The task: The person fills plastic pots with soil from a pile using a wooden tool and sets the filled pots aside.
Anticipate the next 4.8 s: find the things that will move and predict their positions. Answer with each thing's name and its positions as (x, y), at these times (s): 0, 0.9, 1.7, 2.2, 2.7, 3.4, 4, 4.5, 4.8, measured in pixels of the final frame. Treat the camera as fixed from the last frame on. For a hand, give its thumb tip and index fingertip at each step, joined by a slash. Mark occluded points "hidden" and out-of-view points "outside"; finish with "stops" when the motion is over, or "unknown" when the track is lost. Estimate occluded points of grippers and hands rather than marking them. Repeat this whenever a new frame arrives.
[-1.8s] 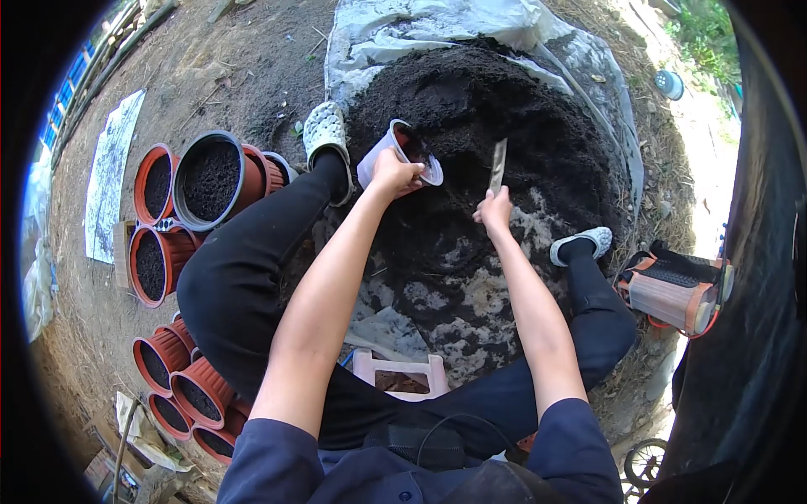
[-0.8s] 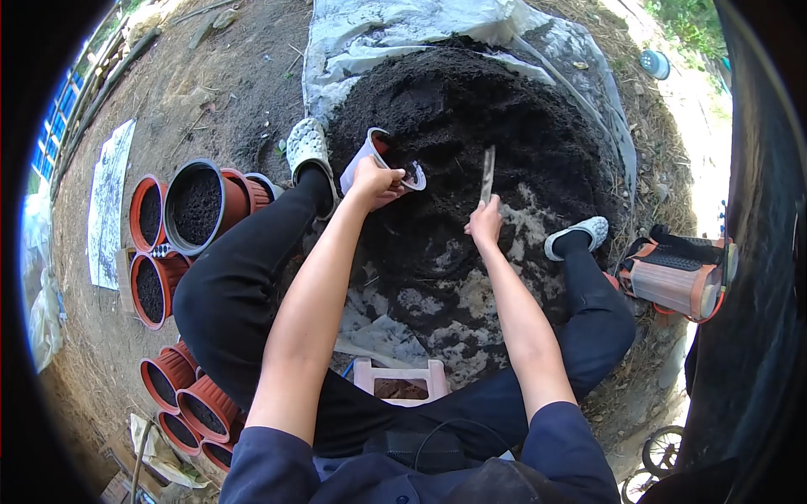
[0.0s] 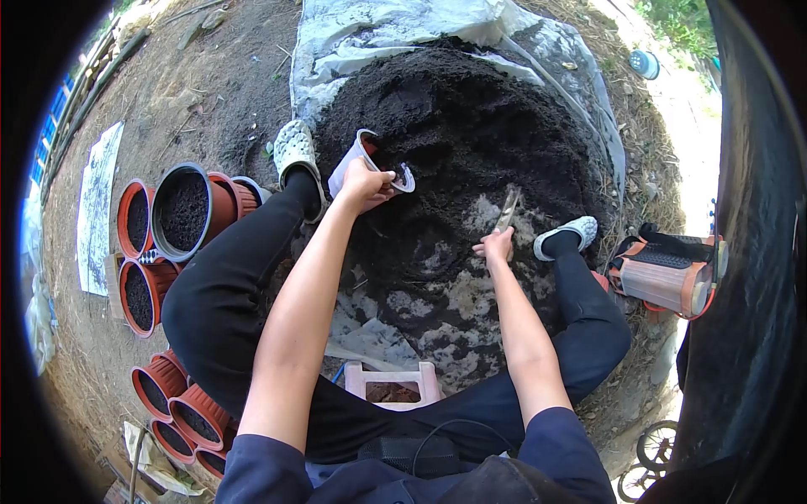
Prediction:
flat wooden slat tool: (506, 215) (414, 178) (450, 177) (478, 172) (437, 201) (441, 166) (416, 216) (423, 180) (453, 149)
left hand: (393, 175)/(384, 181) (396, 172)/(387, 177) (395, 166)/(384, 167) stops
right hand: (497, 228)/(499, 229) (441, 202)/(441, 191) (448, 192)/(450, 188) (472, 188)/(471, 191) (434, 203)/(437, 203) (440, 197)/(449, 194) (405, 218)/(409, 225) (428, 200)/(433, 191) (444, 180)/(451, 178)

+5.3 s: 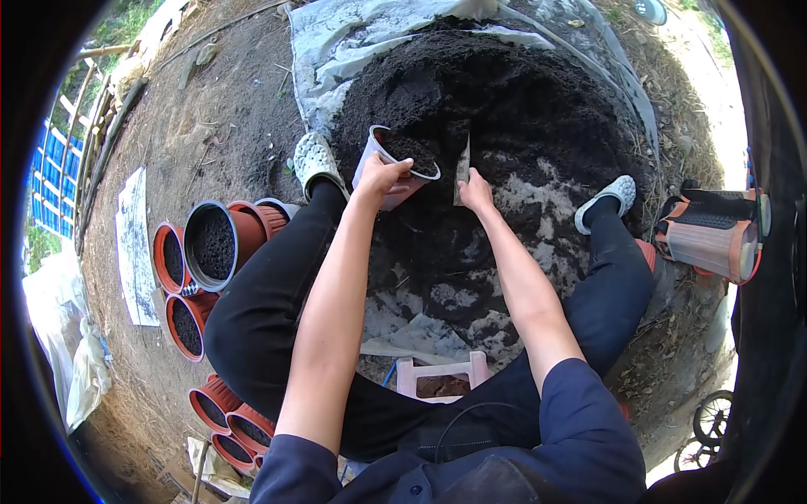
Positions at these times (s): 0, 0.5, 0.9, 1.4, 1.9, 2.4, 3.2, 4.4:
flat wooden slat tool: (463, 169) (448, 167) (495, 137) (465, 160) (466, 132) (467, 172) (419, 148) (436, 221)
right hand: (460, 180)/(469, 173) (465, 183)/(463, 177) (484, 148)/(492, 150) (465, 169)/(473, 159) (479, 161)/(484, 155) (463, 178)/(473, 174) (452, 172)/(449, 161) (456, 237)/(456, 233)

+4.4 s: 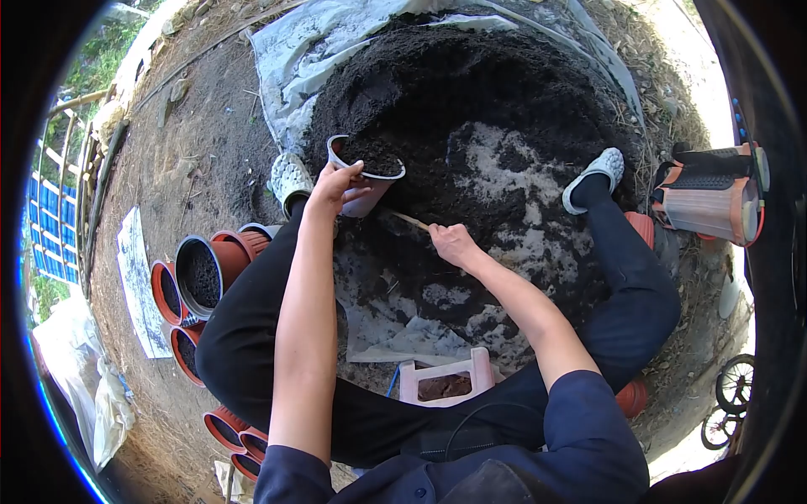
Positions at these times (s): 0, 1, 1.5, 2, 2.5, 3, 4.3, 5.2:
pale lilac plastic pot: (364, 174) (359, 172) (357, 172) (362, 172) (365, 174) (370, 175) (379, 306) (379, 306)
flat wooden slat tool: (416, 223) (403, 240) (404, 220) (448, 164) (462, 179) (436, 178) (433, 210) (431, 219)
left hand: (364, 162)/(356, 165) (350, 154)/(341, 159) (347, 153)/(336, 160) (356, 157)/(348, 161) (366, 163)/(358, 164) (386, 174)/(369, 175) outside outside
right hand: (439, 236)/(438, 232) (426, 266)/(426, 256) (426, 235)/(414, 215) (461, 194)/(462, 172) (458, 189)/(471, 179) (442, 199)/(445, 177) (433, 222)/(441, 214) (432, 236)/(439, 224)

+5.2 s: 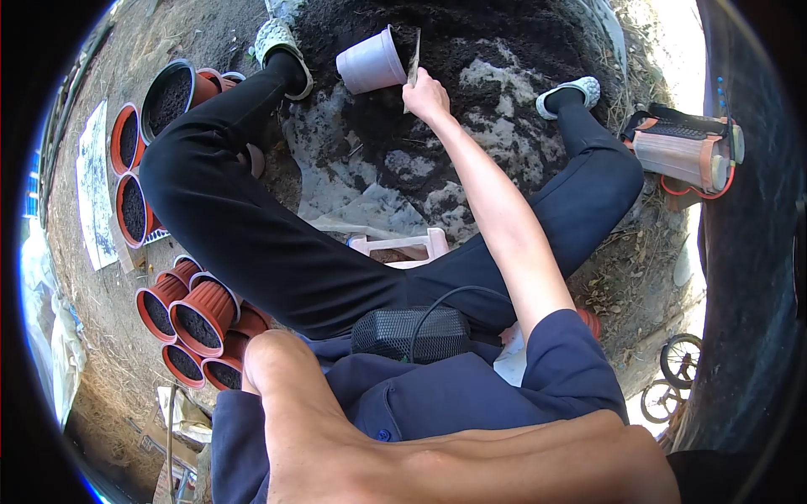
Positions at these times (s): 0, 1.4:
pale lilac plastic pot: (372, 63) (380, 45)
left hand: (543, 421)/(535, 409) (405, 51)/(382, 46)

